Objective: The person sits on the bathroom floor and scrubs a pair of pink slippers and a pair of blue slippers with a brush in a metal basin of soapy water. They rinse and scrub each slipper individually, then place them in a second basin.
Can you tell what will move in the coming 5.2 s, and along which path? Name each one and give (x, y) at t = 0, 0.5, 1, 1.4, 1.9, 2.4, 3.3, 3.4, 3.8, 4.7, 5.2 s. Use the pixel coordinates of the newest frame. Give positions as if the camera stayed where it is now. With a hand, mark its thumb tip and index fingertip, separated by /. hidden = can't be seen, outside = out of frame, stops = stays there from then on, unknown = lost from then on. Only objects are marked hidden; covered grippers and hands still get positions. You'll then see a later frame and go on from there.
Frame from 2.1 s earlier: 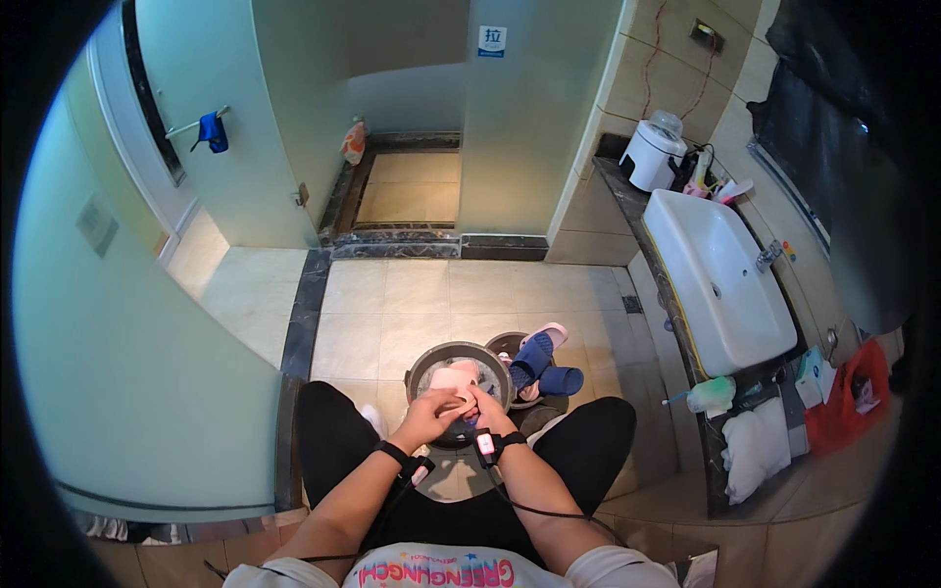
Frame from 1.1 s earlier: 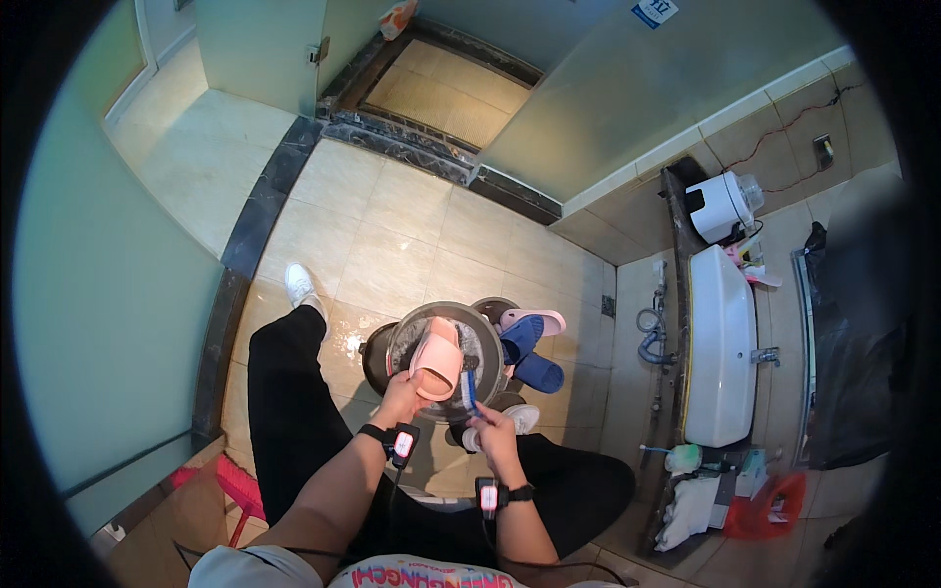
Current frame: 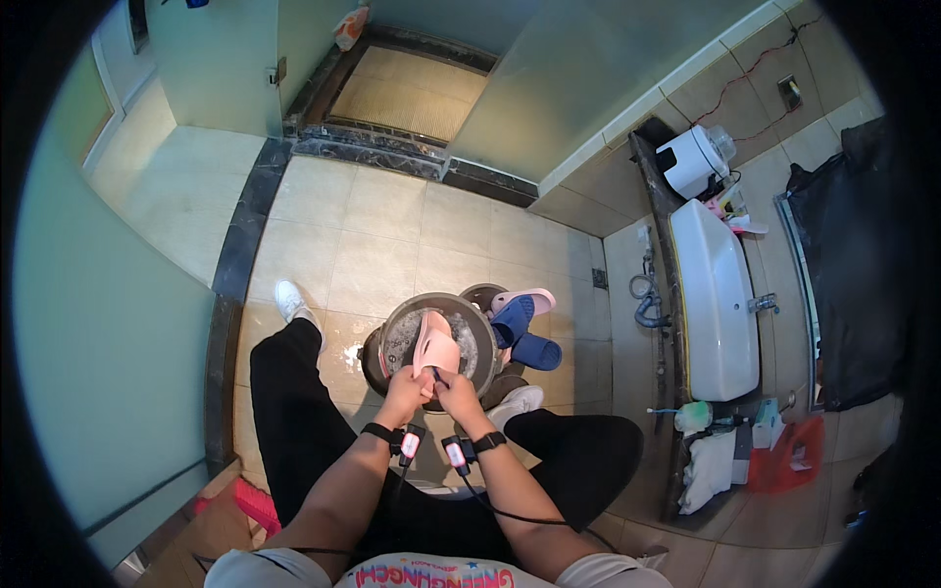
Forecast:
pink slipper: (434, 345) (420, 351) (414, 344) (403, 353) (399, 344) (397, 341) (411, 341) (417, 342) (425, 375) (401, 376) (389, 374)
blue scrub brush: (438, 378) (465, 350) (436, 352) (416, 335) (441, 362) (419, 344) (449, 333) (472, 324) (481, 310) (410, 350) (414, 364)
left hand: (425, 370)/(428, 373) (410, 377)/(407, 368) (401, 366)/(404, 350) (389, 364)/(391, 350) (381, 360)/(379, 349) (376, 362)/(376, 351) (378, 368)/(386, 347) (376, 371)/(384, 346) (383, 374)/(382, 368) (393, 368)/(395, 358) (381, 366)/(380, 357)
right hand: (438, 387)/(435, 370) (464, 370)/(467, 352) (442, 386)/(441, 364) (431, 368)/(429, 348) (440, 380)/(443, 363) (426, 383)/(430, 358) (447, 367)/(458, 345) (464, 347)/(475, 331) (455, 339)/(465, 317) (438, 367)/(424, 347) (433, 375)/(424, 362)

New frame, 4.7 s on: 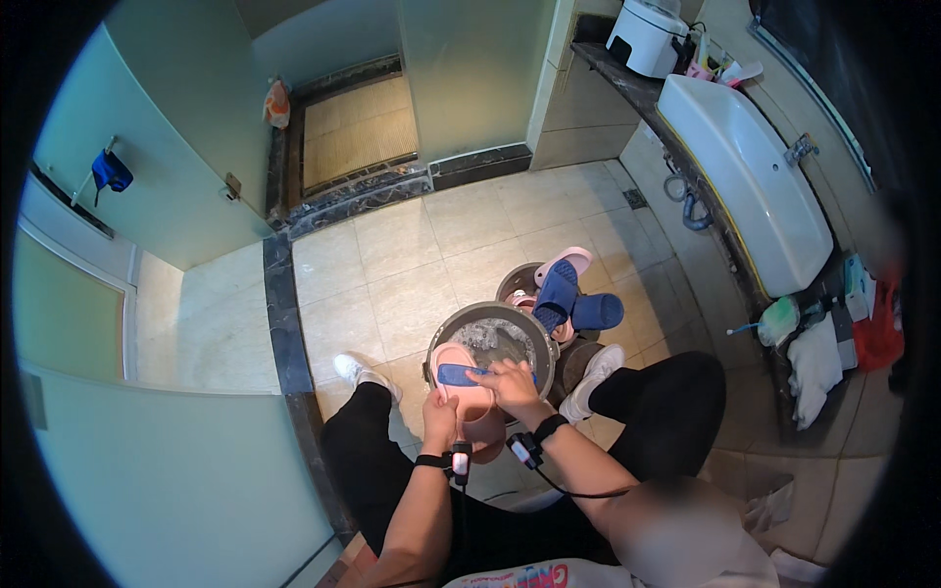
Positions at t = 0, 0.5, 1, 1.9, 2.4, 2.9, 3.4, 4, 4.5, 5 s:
pink slipper: (468, 400) (456, 402) (478, 398) (463, 373) (486, 389) (457, 362) (466, 381) (472, 382) (463, 389) (450, 382)
blue scrub brush: (460, 375) (480, 379) (474, 350) (489, 338) (470, 353) (503, 377) (461, 357) (450, 368) (497, 365) (462, 369)
left hand: (457, 396)/(455, 385) (445, 398)/(442, 390) (462, 395)/(466, 386) (461, 369)/(445, 352) (475, 386)/(467, 367) (454, 373)/(433, 356) (454, 370)/(446, 360) (455, 380)/(456, 371) (450, 381)/(441, 368) (439, 386)/(439, 371)
right hand: (495, 378)/(472, 366) (503, 381)/(490, 372) (497, 376)/(481, 359) (511, 374)/(501, 353) (494, 368)/(493, 360) (511, 386)/(504, 374) (492, 391)/(483, 367) (482, 394)/(467, 374) (501, 387)/(498, 370) (480, 397)/(469, 375)

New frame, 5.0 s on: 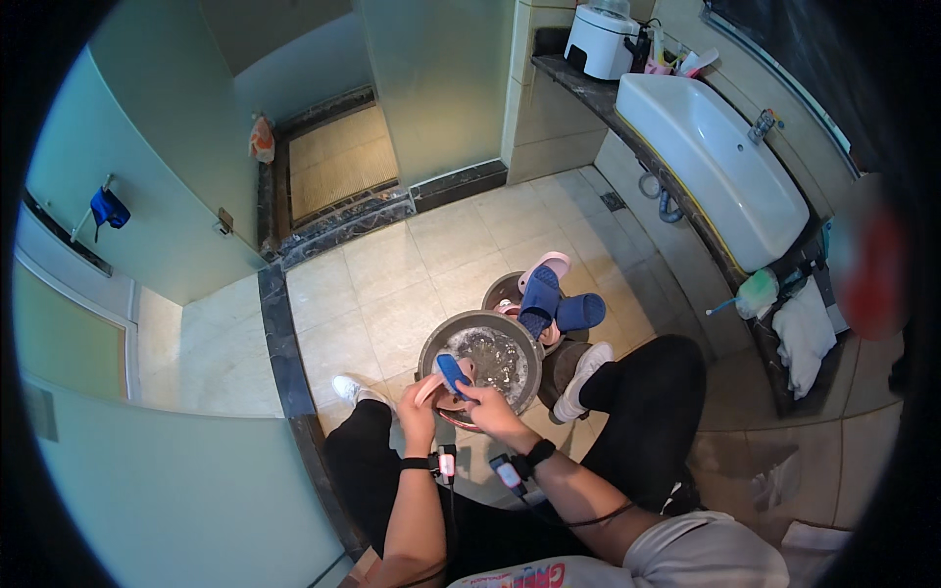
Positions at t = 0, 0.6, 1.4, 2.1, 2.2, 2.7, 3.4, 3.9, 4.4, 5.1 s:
pink slipper: (443, 388) (432, 372) (464, 363) (451, 398) (458, 392) (452, 387) (440, 381) (448, 380) (458, 368) (460, 378)
blue scrub brush: (453, 375) (481, 374) (474, 383) (468, 392) (475, 386) (470, 384) (462, 380) (474, 382) (466, 367) (490, 367)
left hand: (433, 393)/(432, 378) (412, 381)/(406, 369) (456, 386)/(452, 366) (448, 390)/(451, 381) (447, 392)/(451, 383) (453, 390)/(453, 377) (420, 385)/(420, 373) (428, 391)/(425, 379) (449, 388)/(445, 375) (444, 386)/(439, 379)
right hand: (472, 400)/(460, 380) (487, 395)/(483, 383) (474, 363)/(470, 359) (458, 396)/(459, 389) (456, 393)/(460, 390) (464, 382)/(466, 386) (469, 397)/(463, 396) (473, 413)/(478, 413) (460, 403)/(467, 397) (492, 396)/(491, 395)

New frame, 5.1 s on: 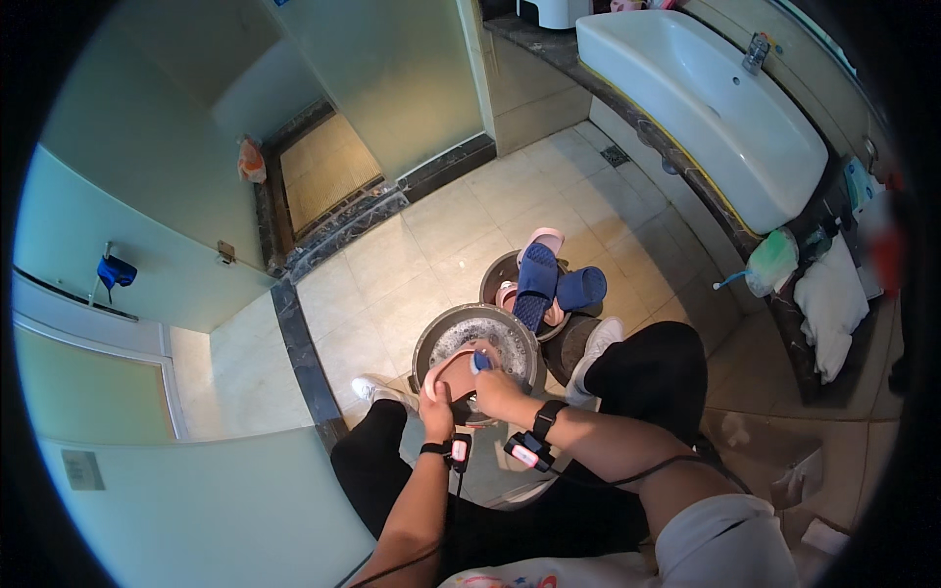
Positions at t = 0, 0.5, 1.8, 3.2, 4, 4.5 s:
pink slipper: (459, 373) (465, 369) (445, 382) (451, 371) (480, 369) (475, 386)
blue scrub brush: (481, 363) (495, 365) (453, 392) (458, 381) (489, 391) (499, 366)
left hand: (442, 384)/(439, 377) (458, 387)/(455, 380) (443, 406)/(442, 398) (436, 391)/(449, 389) (463, 394)/(459, 392) (464, 402)/(463, 389)
right hand: (484, 393)/(485, 392) (496, 400)/(496, 391) (462, 422)/(466, 417) (463, 412)/(470, 389) (494, 415)/(500, 411) (487, 392)/(494, 378)

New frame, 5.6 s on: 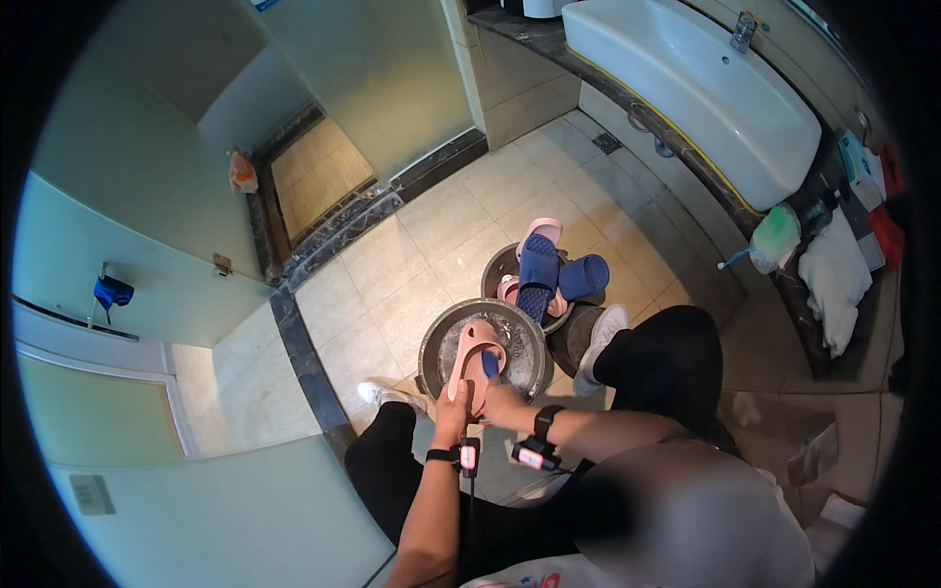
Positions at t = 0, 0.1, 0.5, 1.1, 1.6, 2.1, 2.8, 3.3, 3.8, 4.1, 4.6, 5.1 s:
pink slipper: (473, 363) (471, 362) (477, 371) (461, 379) (456, 364) (452, 365) (458, 383) (473, 376) (457, 305) (485, 263) (499, 278) (494, 279)
blue scrub brush: (491, 366) (483, 372) hidden hidden hidden (452, 357) (472, 361) (484, 366) (491, 304) (514, 265) (536, 273) (551, 268)
left hand: (461, 384)/(461, 383) (464, 383)/(466, 384) (470, 396)/(448, 398) (442, 374)/(460, 382) (448, 389)/(448, 376) (447, 385)/(442, 368) (444, 395)/(439, 385) (467, 388)/(464, 378) (443, 333)/(432, 310) (473, 281)/(464, 263) (487, 287)/(486, 282) (535, 289)/(531, 282)
right hand: (484, 401)/(493, 384) (492, 400)/(496, 384) (498, 387)/(498, 361) (473, 388)/(476, 370) (466, 389)/(467, 371) (494, 385)/(465, 355) (499, 388)/(490, 371) (508, 381)/(509, 379) (525, 301)/(512, 298) (529, 279)/(529, 276) (547, 288)/(548, 283) (560, 284)/(566, 283)

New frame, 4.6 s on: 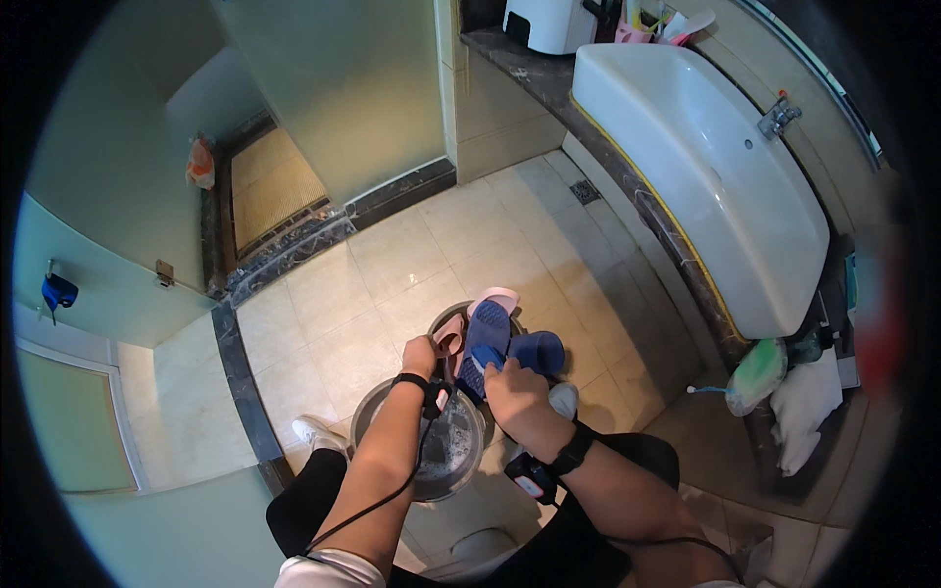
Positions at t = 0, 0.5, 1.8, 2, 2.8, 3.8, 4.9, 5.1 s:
blue scrub brush: (488, 359) (506, 355) (410, 382) (400, 406) (402, 423) (428, 428) (424, 428) (392, 459)
navy blue slipper: (485, 332) (485, 333) (440, 447) (435, 470) (389, 474) (408, 465) stops
left hand: (435, 347)/(434, 340) (486, 354)/(482, 345) (425, 442)/(421, 430) (416, 470)/(407, 457) (383, 482)/(375, 474) (396, 474)/(396, 469) (400, 468)/(389, 458) (401, 467)/(361, 442)
right hand: (498, 379)/(500, 370) (513, 376)/(519, 373) (427, 416)/(438, 397) (430, 439)/(437, 434) (446, 435)/(414, 423) (450, 436)/(432, 419) (448, 448)/(435, 428) (431, 484)/(412, 461)

